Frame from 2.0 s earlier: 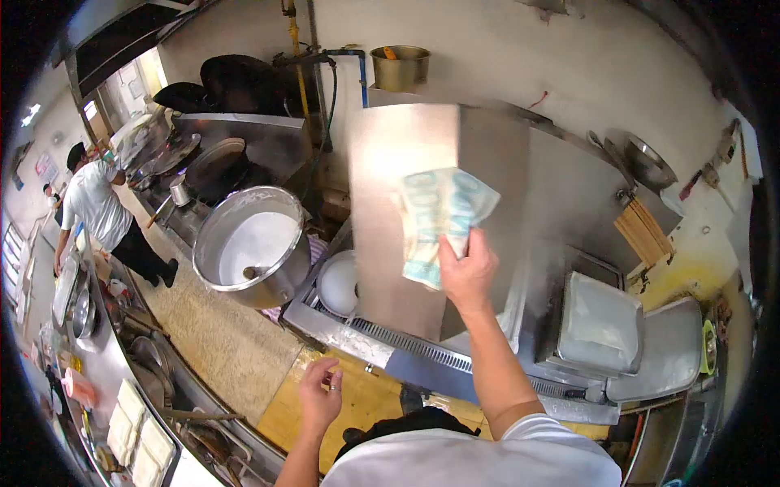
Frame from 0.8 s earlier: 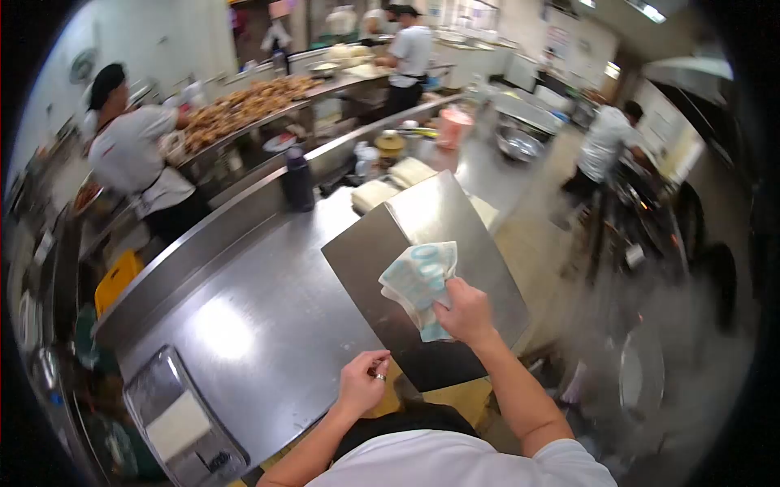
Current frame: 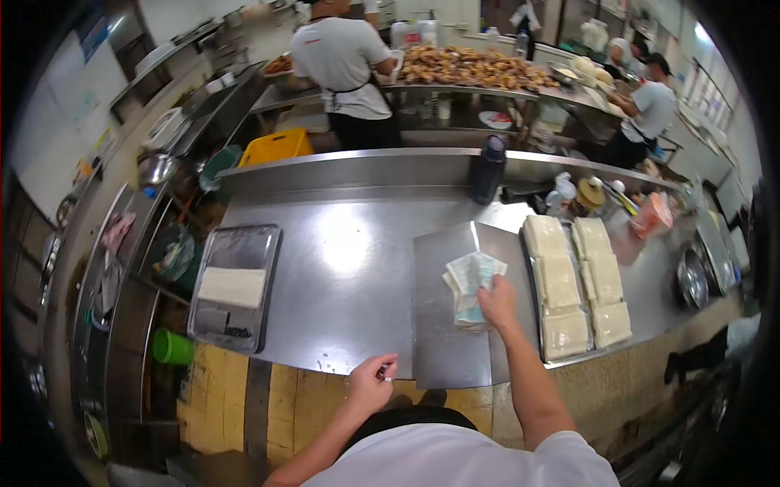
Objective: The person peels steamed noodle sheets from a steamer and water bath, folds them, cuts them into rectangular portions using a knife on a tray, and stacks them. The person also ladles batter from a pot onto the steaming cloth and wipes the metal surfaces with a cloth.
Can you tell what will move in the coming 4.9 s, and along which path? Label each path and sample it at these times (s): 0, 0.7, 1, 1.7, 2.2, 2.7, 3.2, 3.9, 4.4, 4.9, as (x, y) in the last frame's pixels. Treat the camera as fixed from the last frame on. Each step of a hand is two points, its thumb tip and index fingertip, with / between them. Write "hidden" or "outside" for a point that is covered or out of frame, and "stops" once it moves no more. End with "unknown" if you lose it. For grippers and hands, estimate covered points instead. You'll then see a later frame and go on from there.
left hand: (394, 365)/(395, 356) (444, 354)/(450, 345) (439, 373)/(446, 366) outside outside outside outside outside unknown
right hand: (481, 289)/(491, 285) (483, 345)/(494, 338) (460, 397)/(470, 396) outside outside outside outside outside outside unknown

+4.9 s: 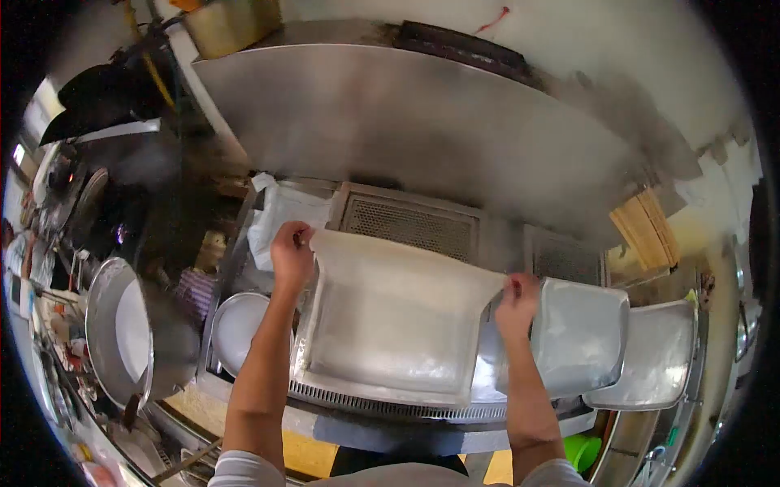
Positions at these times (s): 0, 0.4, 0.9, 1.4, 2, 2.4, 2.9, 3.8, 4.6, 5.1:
white steaming cloth with noodle sheet: (392, 319) (389, 409) outside hidden hidden hidden outside outside outside outside
left hand: (307, 229)/(305, 229) (210, 428)/(212, 433) unknown
right hand: (509, 282)/(511, 281) (540, 409)/(548, 410) unknown

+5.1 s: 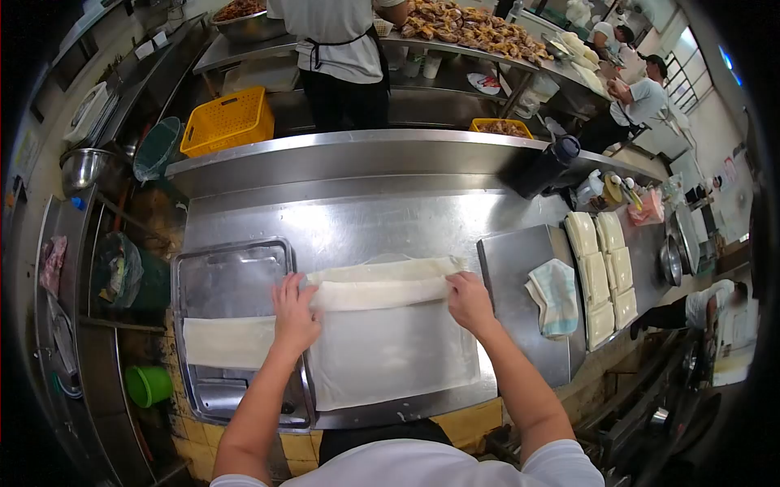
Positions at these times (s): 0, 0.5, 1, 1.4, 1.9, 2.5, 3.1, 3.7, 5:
white steaming cloth with noodle sheet: (390, 319) (386, 320) (378, 318) (368, 324) (367, 319) (390, 324) (397, 347) (393, 338) (422, 394)
left hand: (317, 312)/(317, 292) (328, 315)/(331, 302) (319, 312)/(318, 301) (317, 311)/(314, 300) (316, 303)/(316, 301) (319, 340)/(319, 338) (338, 391)/(337, 388) (331, 382)/(330, 378) (396, 442)/(396, 431)
right hand: (451, 291)/(447, 280) (423, 278)/(434, 260) (356, 272)/(369, 232) (318, 264)/(327, 219) (321, 243)/(343, 208) (462, 312)/(458, 303) (422, 356)/(426, 327) (459, 240)/(483, 222) (473, 443)/(482, 427)

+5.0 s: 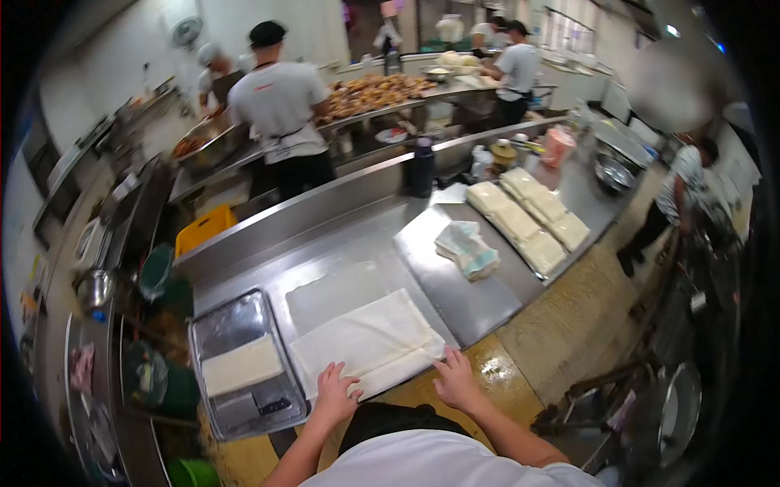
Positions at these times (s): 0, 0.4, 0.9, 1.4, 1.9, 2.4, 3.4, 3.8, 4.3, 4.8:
white steaming cloth with noodle sheet: (366, 345) (374, 364) (374, 364) (374, 364) hidden hidden hidden hidden hidden hidden
left hand: (360, 393)/(357, 383) (395, 427)/(403, 418) outside outside unknown
right hand: (436, 382)/(437, 364) (430, 434)/(444, 420) outside unknown

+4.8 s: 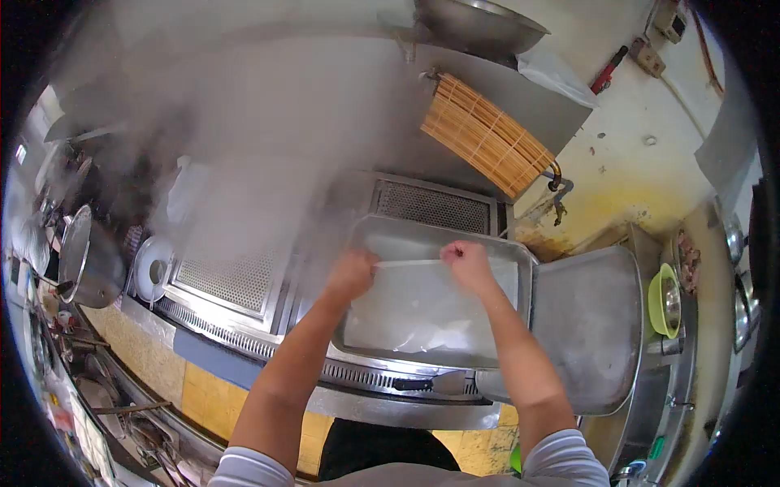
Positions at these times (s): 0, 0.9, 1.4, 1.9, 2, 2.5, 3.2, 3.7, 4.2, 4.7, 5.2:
white steaming cloth: (420, 304) (433, 308) (440, 258) (178, 203) (155, 203) (113, 227) (236, 310) (252, 281) (267, 270) (261, 263) (248, 260)
left hand: (372, 269)/(376, 265) (354, 281)/(360, 275) (164, 202)/(188, 203) unknown
right hand: (444, 256)/(442, 254) (525, 283)/(526, 279) (697, 262)/(685, 269) unknown

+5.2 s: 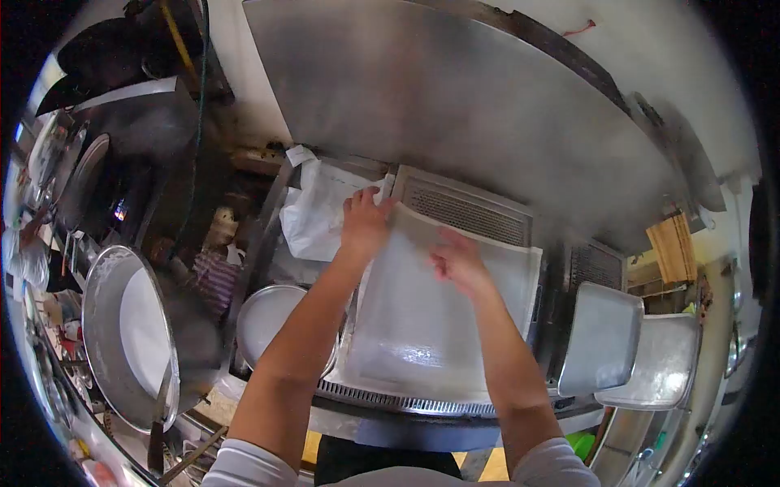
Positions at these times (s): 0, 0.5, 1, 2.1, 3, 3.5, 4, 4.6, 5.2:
white steaming cloth: (436, 310) (443, 307) (457, 314) (440, 310) (441, 324) (447, 331) (409, 399) stops
long ladle with wooden handle: (160, 420) (160, 420) (160, 420) (160, 420) (160, 420) (160, 420) (160, 420) (112, 366) (141, 402)
left hand: (386, 219)/(391, 200) (383, 220)/(394, 201) (377, 371)/(379, 359) (383, 435)/(383, 425) (324, 466)/(322, 457) (404, 472)/(405, 463) outside/(323, 478) (162, 479)/(156, 469) (138, 440)/(136, 429)
right hand: (436, 247)/(441, 228) (379, 302)/(376, 294) (397, 379)/(393, 373) (526, 281)/(533, 264) (382, 367)/(382, 363) (504, 402)/(505, 398) (365, 486)/(349, 463) (77, 405)/(74, 389) (139, 481)/(145, 477)

